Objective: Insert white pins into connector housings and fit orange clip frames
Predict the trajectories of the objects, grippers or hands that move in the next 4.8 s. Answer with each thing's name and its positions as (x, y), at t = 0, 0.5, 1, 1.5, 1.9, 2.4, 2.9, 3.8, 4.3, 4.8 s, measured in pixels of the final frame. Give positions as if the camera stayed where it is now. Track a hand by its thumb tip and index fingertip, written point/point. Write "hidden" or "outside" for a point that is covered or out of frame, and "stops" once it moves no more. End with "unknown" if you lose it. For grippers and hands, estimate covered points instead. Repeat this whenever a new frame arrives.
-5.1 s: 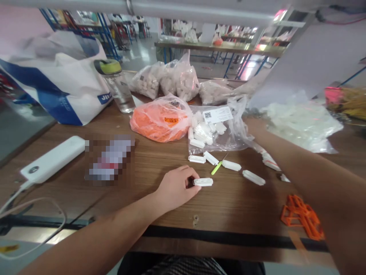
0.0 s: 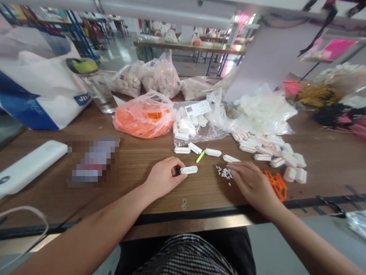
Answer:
right hand: (231, 171)/(226, 169) (235, 173)/(233, 176) (227, 169)/(228, 174) (196, 168)/(197, 173) (195, 167)/(198, 175) (197, 171)/(194, 175) (195, 168)/(195, 175) (198, 171)/(198, 175) (196, 171)/(197, 178) (199, 175)/(193, 176)

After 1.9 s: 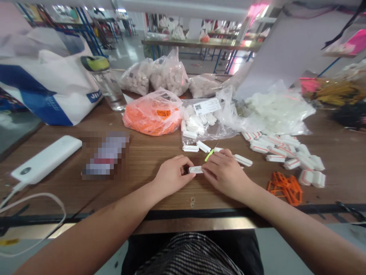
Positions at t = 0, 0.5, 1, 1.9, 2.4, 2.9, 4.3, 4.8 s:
right hand: (203, 165)/(206, 173) (206, 169)/(203, 173) (203, 166)/(204, 173) (206, 169)/(207, 174) (205, 169)/(205, 177) (207, 173)/(202, 174) (207, 169)/(206, 174) (209, 170)/(206, 175)

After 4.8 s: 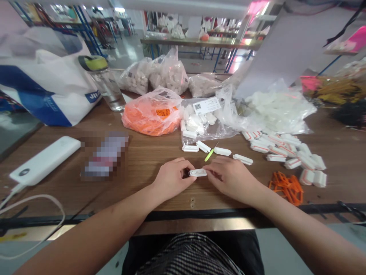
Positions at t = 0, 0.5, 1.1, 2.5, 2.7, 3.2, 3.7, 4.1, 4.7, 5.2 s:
right hand: (209, 170)/(206, 175) (219, 165)/(218, 171) (244, 167)/(244, 172) (219, 166)/(220, 171) (206, 168)/(207, 172) (206, 168)/(205, 172) (205, 173)/(205, 177) (240, 163)/(239, 167) (242, 163)/(242, 168) (239, 163)/(240, 168)

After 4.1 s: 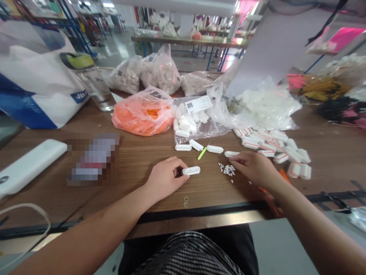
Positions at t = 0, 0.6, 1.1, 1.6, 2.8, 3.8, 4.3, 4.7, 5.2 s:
right hand: (233, 160)/(231, 164) (234, 160)/(234, 165) (231, 160)/(232, 165) (200, 168)/(199, 172) (235, 163)/(235, 168) (222, 162)/(223, 167) (199, 168)/(200, 173) (199, 171)/(199, 176) (241, 166)/(241, 172)

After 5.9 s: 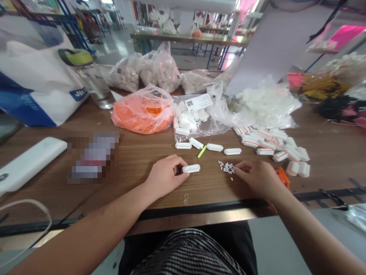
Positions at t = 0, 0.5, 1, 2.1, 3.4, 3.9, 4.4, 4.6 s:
right hand: (236, 169)/(237, 174) (203, 168)/(204, 174) (203, 166)/(205, 173) (228, 163)/(226, 168) (200, 167)/(200, 172) (201, 171)/(198, 174) (208, 151)/(206, 155) (205, 150)/(206, 154)

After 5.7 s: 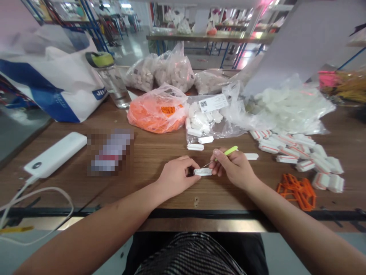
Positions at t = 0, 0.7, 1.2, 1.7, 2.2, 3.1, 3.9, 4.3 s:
green-handled pick tool: (226, 153) (225, 154) (228, 154) (225, 155) (223, 162) (222, 161) (227, 157) (226, 156)
right hand: (213, 150)/(211, 161) (212, 151)/(210, 162) (213, 150)/(211, 162) (211, 152)/(209, 164) (210, 160)/(208, 171) (209, 157)/(208, 169) (214, 152)/(210, 165) (212, 152)/(209, 165)

